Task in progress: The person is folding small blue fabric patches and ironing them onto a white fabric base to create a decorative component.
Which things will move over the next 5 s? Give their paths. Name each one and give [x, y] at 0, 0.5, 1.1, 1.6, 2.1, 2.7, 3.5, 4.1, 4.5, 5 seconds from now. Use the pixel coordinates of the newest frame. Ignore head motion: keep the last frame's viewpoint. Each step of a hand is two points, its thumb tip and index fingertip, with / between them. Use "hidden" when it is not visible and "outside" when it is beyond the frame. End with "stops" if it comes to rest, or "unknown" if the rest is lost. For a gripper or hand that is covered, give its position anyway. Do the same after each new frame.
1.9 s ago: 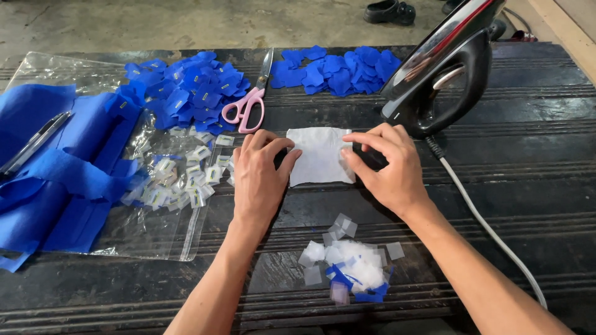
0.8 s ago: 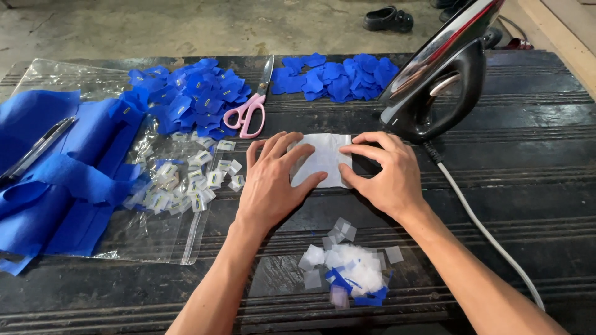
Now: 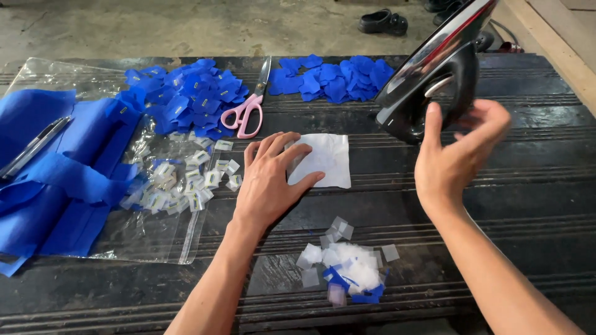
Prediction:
black and chrome clothes iron: [433, 78] [422, 70] [401, 142] [397, 165] [393, 163] [393, 167] [391, 166] [403, 127] [421, 73] [430, 79]
right hand: [434, 107]/[471, 108] [442, 82]/[448, 89] [384, 107]/[421, 106] [371, 144]/[410, 135] [369, 143]/[406, 131] [369, 148]/[403, 137] [377, 147]/[410, 145] [405, 89]/[417, 107] [458, 60]/[456, 72] [469, 72]/[455, 93]

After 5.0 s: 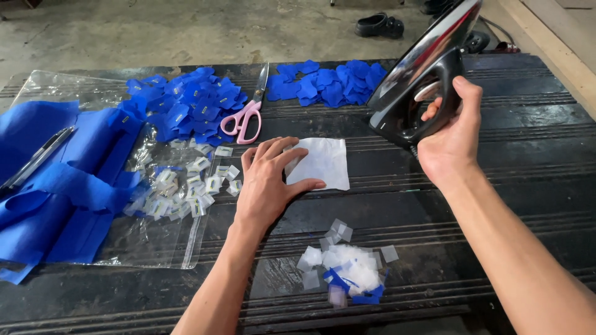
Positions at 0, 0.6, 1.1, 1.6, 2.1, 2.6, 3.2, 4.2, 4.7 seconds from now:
white pressing cloth: [317, 164] [317, 164] [318, 161] [312, 161] [313, 151] [296, 140] [284, 133] stops
left hand: [323, 185]/[306, 153] [322, 185]/[315, 164] [326, 190]/[314, 167] [328, 186]/[312, 172] [306, 164]/[306, 166] [291, 159]/[297, 152] [304, 153]/[291, 135] [317, 176]/[315, 160] [319, 177]/[316, 160]
right hand: [461, 74]/[449, 95] [426, 99]/[440, 104] [352, 156]/[344, 143] [345, 155]/[330, 148] [335, 166]/[330, 168] [338, 167]/[331, 171] [335, 161]/[330, 163] [325, 169]/[327, 160] [324, 168]/[325, 160]

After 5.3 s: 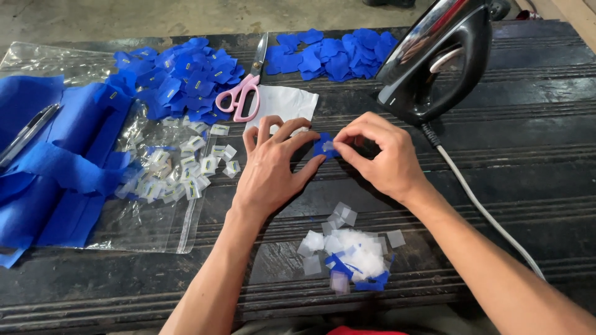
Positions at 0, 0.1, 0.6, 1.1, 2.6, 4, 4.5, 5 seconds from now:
small blue fabric patch: [325, 146] [326, 145] [326, 148] [325, 148] [320, 146] [321, 144] [281, 111] [202, 62]
clear backing film square: [329, 146] [336, 141] [336, 200] [340, 206] stops
left hand: [320, 158]/[318, 140] [320, 158]/[317, 140] [318, 159]/[318, 142] [317, 151]/[318, 139] [318, 154]/[312, 112] [309, 142]/[308, 138] [268, 113]/[268, 106] [202, 61]/[203, 60]
right hand: [335, 143]/[335, 142] [338, 140]/[344, 139] [342, 195]/[343, 191] [334, 131]/[335, 103] [322, 147]/[325, 125] [328, 142]/[326, 126] [332, 135]/[327, 123] [334, 133]/[326, 124]

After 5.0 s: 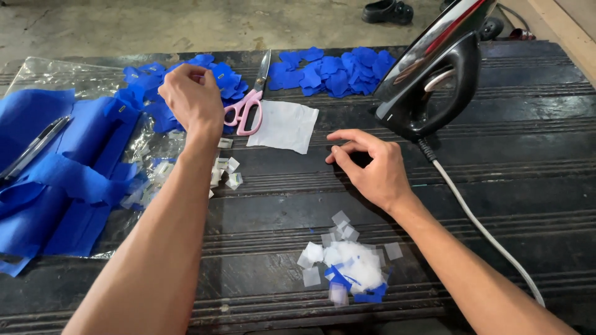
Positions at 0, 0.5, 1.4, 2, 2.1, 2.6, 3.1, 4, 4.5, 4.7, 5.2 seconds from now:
small blue fabric patch: hidden hidden hidden [312, 88] [311, 89] [314, 97] [328, 159] stops
left hand: [209, 77]/[210, 77] [215, 83]/[210, 81] [302, 142]/[296, 142] [298, 141]/[295, 141] [298, 141]/[295, 141] [295, 144]/[295, 141] [292, 147]/[296, 141] stops
right hand: [335, 148]/[327, 139] [336, 149]/[326, 139] [325, 149]/[317, 141] [306, 104]/[305, 84] [307, 104]/[305, 86] [323, 110]/[318, 103] [339, 156]/[328, 137] [330, 158]/[330, 144] [331, 159]/[330, 149] [330, 162]/[328, 151] [328, 162]/[328, 155]

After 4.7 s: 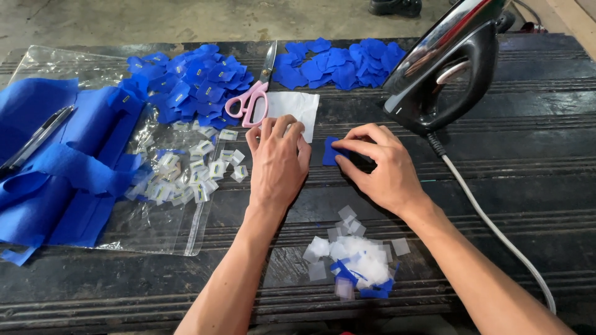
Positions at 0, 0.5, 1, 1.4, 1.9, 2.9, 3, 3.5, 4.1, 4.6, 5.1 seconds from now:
small translucent transfer label: hidden hidden hidden hidden hidden [232, 150] [232, 150] [231, 149] [335, 151] stops
left hand: [298, 142]/[302, 135] [298, 141]/[302, 134] [298, 141]/[302, 135] [298, 141]/[302, 134] [251, 135]/[255, 122] [237, 148]/[228, 142] [235, 150]/[227, 140] [236, 150]/[227, 141] [338, 164]/[337, 146] [337, 154]/[343, 142] [330, 150]/[330, 145]
right hand: [338, 157]/[337, 146] [337, 156]/[336, 149] [337, 156]/[336, 150] [338, 154]/[338, 150] [338, 150]/[339, 150] [340, 151]/[341, 150] [340, 152]/[341, 150] [340, 151]/[340, 150] [341, 150]/[339, 158] [346, 147]/[346, 162] [341, 150]/[353, 147]

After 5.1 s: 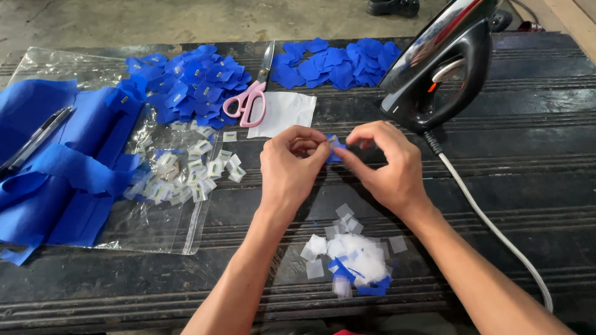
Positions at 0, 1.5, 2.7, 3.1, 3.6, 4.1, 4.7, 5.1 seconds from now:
left hand: [326, 147]/[326, 142] [321, 159]/[324, 143] stops
right hand: [336, 147]/[349, 144] [333, 154]/[331, 138] [334, 155]/[332, 139] [334, 155]/[332, 139] [334, 156]/[332, 138] [335, 157]/[333, 137] [335, 157]/[333, 139] [339, 154]/[338, 135]

